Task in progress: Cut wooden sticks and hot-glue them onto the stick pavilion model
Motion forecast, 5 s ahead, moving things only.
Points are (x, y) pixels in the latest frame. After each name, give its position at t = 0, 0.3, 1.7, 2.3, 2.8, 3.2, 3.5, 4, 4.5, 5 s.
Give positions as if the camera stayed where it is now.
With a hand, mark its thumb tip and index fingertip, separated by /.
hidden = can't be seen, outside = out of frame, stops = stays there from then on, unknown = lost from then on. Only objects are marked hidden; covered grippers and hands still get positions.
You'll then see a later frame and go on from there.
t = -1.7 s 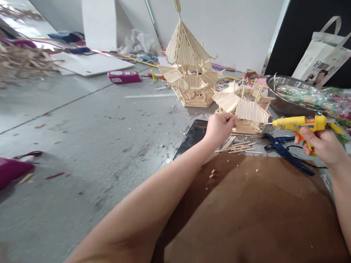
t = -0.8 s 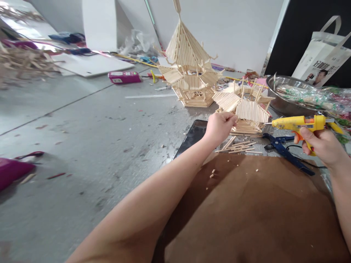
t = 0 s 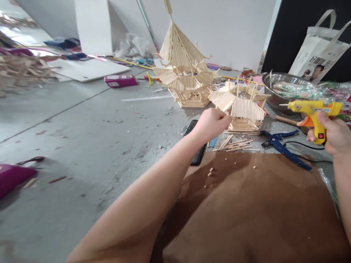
yellow hot glue gun: (315, 112) (314, 112) (326, 133) stops
long wooden chopstick: hidden hidden hidden hidden hidden hidden hidden hidden (292, 105) (303, 135)
long wooden chopstick: hidden hidden hidden hidden hidden hidden hidden hidden (292, 107) (304, 137)
red and clear chopstick wrapper: hidden hidden hidden hidden hidden hidden hidden hidden (281, 105) (285, 144)
left hand: (230, 120)/(227, 132) (236, 144)/(235, 149) (221, 139)/(222, 144) (220, 142)/(221, 144) (239, 141)/(236, 143) (252, 154)/(247, 156) (250, 154)/(245, 155) (249, 153)/(245, 155) (257, 151)/(260, 148) (268, 155)/(266, 154)
right hand: (316, 113)/(309, 116) (320, 113)/(306, 116) (275, 140)/(274, 136) (282, 144)/(279, 141) (289, 106)/(285, 104) (267, 109)/(266, 109) (268, 109)/(268, 109) (272, 108)/(272, 106) (313, 106)/(306, 102) (332, 117)/(339, 110)

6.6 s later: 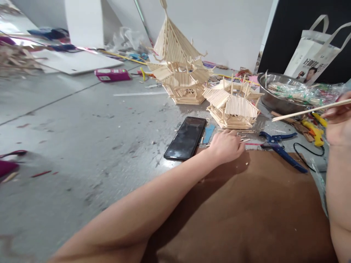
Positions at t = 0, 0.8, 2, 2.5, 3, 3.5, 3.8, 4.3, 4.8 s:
long wooden chopstick: (313, 110) (273, 133) (257, 128) stops
long wooden chopstick: (313, 111) (274, 134) (260, 129) stops
light blue strip: (208, 133) (211, 131) (252, 148) (253, 146) (248, 138) (249, 141) (249, 147) (247, 149) (244, 152)
left hand: (244, 142)/(236, 145) (205, 140)/(205, 137) (243, 132)/(242, 133) (247, 139)/(239, 147) (240, 133)/(241, 141) (245, 142)/(244, 147) (246, 143)/(242, 149) (250, 135)/(245, 146) (250, 136)/(245, 148)
right hand: outside/(350, 99) (280, 118)/(282, 121) (246, 143)/(242, 141) (247, 144)/(246, 140) (249, 140)/(248, 139) (249, 139)/(252, 148) (249, 142)/(250, 149) (252, 136)/(253, 144) (250, 138)/(247, 141)

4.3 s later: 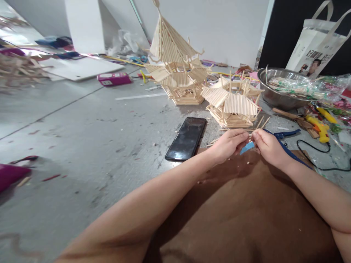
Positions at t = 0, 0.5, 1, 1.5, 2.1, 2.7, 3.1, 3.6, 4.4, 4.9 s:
light blue strip: (247, 148) (245, 151) (249, 148) (246, 151) (245, 152) (242, 153) (240, 155) stops
left hand: (250, 134)/(246, 145) (251, 135)/(246, 147) (248, 141)/(245, 144) (249, 137)/(245, 146) (245, 144)/(244, 148) (228, 111)/(226, 121) (220, 109)/(223, 116) (222, 110)/(224, 118) (223, 109)/(222, 116) (223, 108)/(222, 115)
right hand: (253, 134)/(254, 143) (251, 137)/(247, 139) (253, 140)/(252, 141) (252, 138)/(251, 140) (251, 143)/(253, 150) (249, 141)/(249, 147) (246, 149)/(246, 154) stops

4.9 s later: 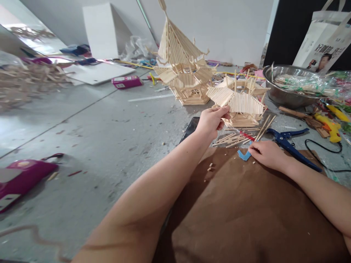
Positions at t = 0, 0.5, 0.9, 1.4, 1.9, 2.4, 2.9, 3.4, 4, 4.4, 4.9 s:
long wooden chopstick: (263, 128) (263, 128) (263, 128) (263, 128) (263, 128) (263, 128) (263, 128) (262, 135) (245, 152) (227, 129) (226, 132)
light blue strip: (244, 155) (244, 155) (246, 153) (249, 151) (254, 147) (249, 150) (243, 153) (236, 156) stops
short wooden stick piece: (227, 104) (226, 105) (224, 113) (221, 123) (218, 132) (218, 132) (218, 132) (218, 132) (218, 132) hidden hidden
left hand: (229, 107)/(227, 114) (229, 106)/(227, 113) (225, 125)/(220, 128) (216, 134)/(215, 136) (250, 160)/(253, 157) (236, 149)/(233, 152) (244, 143)/(242, 143) (246, 138)/(243, 143) (256, 133)/(258, 142) (229, 110)/(233, 115) (229, 115)/(234, 119)
right hand: (250, 150)/(250, 153) (250, 150)/(250, 153) (255, 149)/(256, 153) (268, 136)/(261, 136) (262, 139)/(259, 140) (262, 140)/(259, 142) (260, 142)/(260, 144) (259, 143)/(256, 144) (243, 175)/(238, 175) (244, 167)/(233, 163) (243, 166)/(240, 167)

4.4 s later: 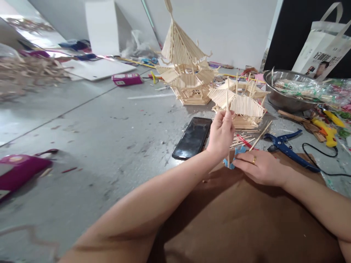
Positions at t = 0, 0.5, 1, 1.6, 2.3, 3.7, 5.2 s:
long wooden chopstick: (228, 130) (227, 133) (232, 130) (230, 116) (238, 148) (221, 140) (222, 136)
left hand: (230, 112)/(234, 117) (230, 117)/(234, 121) (230, 111)/(228, 116) (220, 102)/(245, 127) (249, 135)/(248, 139) (232, 126)/(231, 117) (230, 117)/(230, 123)
right hand: (242, 168)/(232, 164) (241, 168)/(238, 168) (244, 160)/(240, 156) (252, 149)/(246, 148) (262, 136)/(261, 125) (255, 148)/(252, 148) (267, 134)/(263, 134)

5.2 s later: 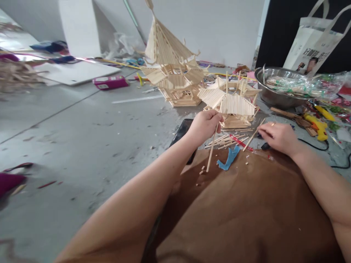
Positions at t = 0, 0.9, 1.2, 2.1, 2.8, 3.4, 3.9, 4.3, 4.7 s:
blue cutting pliers: (277, 142) (283, 131) (310, 100) (319, 93) (264, 144) stops
long wooden chopstick: (214, 137) (229, 141) (234, 140) (238, 143) (245, 145) (246, 145) (246, 146) (246, 146) (248, 149)
left hand: (222, 117)/(223, 124) (241, 123)/(238, 136) (244, 125)/(243, 135) (251, 129)/(250, 140) (254, 143)/(253, 151) (256, 144)/(252, 155) (256, 145)/(255, 154) (254, 143)/(253, 151) (262, 145)/(250, 156)
right hand: (261, 132)/(257, 132) (285, 135)/(292, 138) (304, 122)/(312, 121) (293, 119)/(284, 102) (268, 154)/(263, 142) (267, 156)/(263, 143) (267, 156)/(266, 147) (266, 154)/(264, 145) (266, 157)/(263, 143)

